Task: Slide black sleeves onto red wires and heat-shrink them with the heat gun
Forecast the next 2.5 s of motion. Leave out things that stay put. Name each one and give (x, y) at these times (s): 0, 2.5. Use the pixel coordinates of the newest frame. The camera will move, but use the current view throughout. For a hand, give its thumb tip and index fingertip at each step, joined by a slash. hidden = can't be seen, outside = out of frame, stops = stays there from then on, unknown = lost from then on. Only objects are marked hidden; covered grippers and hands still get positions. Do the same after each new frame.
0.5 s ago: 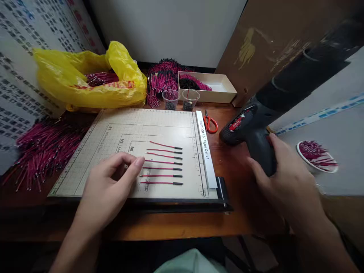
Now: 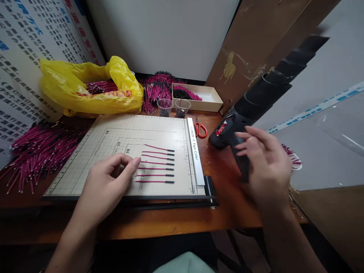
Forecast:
black heat gun: (253, 108) (282, 42)
left hand: (138, 159)/(135, 171) (129, 160)/(104, 181)
right hand: (245, 133)/(240, 128) (279, 12)/(238, 11)

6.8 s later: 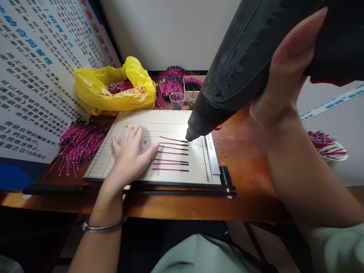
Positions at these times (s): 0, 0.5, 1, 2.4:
left hand: (158, 143)/(145, 128) (158, 137)/(149, 125) (171, 146)/(172, 136) (172, 147)/(170, 132)

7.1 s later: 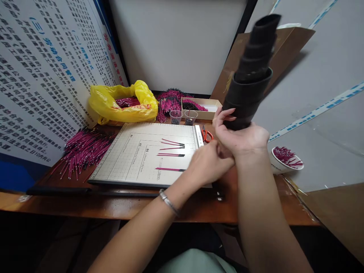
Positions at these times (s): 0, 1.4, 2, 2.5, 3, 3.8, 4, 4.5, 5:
black heat gun: (239, 114) (245, 121) stops
bunch of red wires with black sleeves: (171, 154) (174, 159) (175, 165) stops
right hand: (244, 117)/(235, 106) (218, 127)/(204, 137) (187, 171)/(188, 160) (187, 173)/(188, 160) (189, 172)/(187, 160) (190, 167)/(189, 158) stops

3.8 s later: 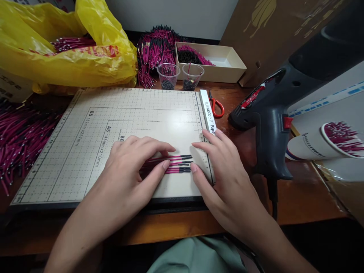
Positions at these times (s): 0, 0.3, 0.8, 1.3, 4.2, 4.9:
left hand: (166, 161)/(174, 155) (169, 160)/(174, 154) (172, 159)/(175, 155) (167, 156)/(173, 156) (42, 114)/(33, 119) (28, 117)/(21, 126)
right hand: (196, 165)/(192, 147) (196, 165)/(191, 146) (197, 165)/(191, 148) (200, 163)/(193, 145) (200, 166)/(200, 140) (198, 165)/(200, 139)

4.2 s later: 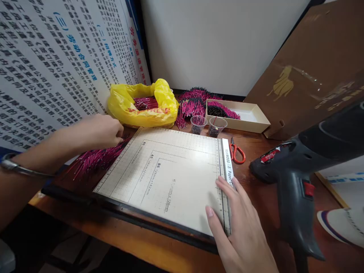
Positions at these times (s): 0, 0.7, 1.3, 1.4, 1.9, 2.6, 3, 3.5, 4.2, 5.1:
bunch of red wires with black sleeves: hidden hidden hidden hidden (107, 132) (110, 121) (193, 159) (195, 168) (196, 174) (197, 175)
left hand: (121, 140)/(116, 142) (112, 139)/(105, 143) (110, 137)/(108, 138) (109, 135)/(107, 136) (104, 134)/(103, 133) (108, 125)/(103, 124) (187, 160)/(192, 161) (199, 172)/(199, 170) (199, 168)/(197, 173) (197, 170)/(204, 175)
right hand: (213, 206)/(216, 182) (211, 204)/(216, 181) (210, 203)/(215, 184) (210, 203)/(215, 184) (210, 203)/(215, 183) (207, 205)/(213, 185) (214, 171)/(217, 155) (233, 163)/(230, 157) (206, 178)/(205, 179) (211, 172)/(209, 174)

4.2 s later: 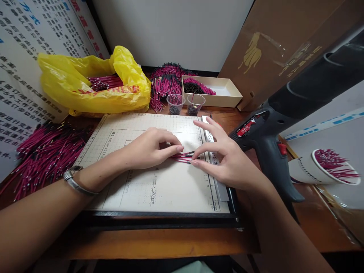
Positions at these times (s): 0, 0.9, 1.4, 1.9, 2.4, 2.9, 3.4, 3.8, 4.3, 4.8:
single red wire with black sleeve: hidden (185, 152) (187, 149) (186, 152) (186, 154) (186, 151) (187, 156) (188, 158) (188, 155) (189, 155)
left hand: (183, 150)/(182, 156) (181, 153)/(189, 156) (179, 149)/(187, 153) (182, 156)/(187, 156) (184, 154)/(187, 157) (181, 147)/(176, 157) (181, 153)/(168, 166) (183, 162)/(179, 158) (182, 155)/(179, 163) (185, 154)/(172, 168)
right hand: (191, 159)/(190, 160) (195, 151)/(194, 154) (194, 149)/(190, 152) (191, 153)/(190, 156) (190, 153)/(190, 157) (194, 152)/(195, 159) (196, 156)/(199, 164) (202, 157)/(202, 164) (201, 154)/(200, 160) (202, 153)/(203, 161)

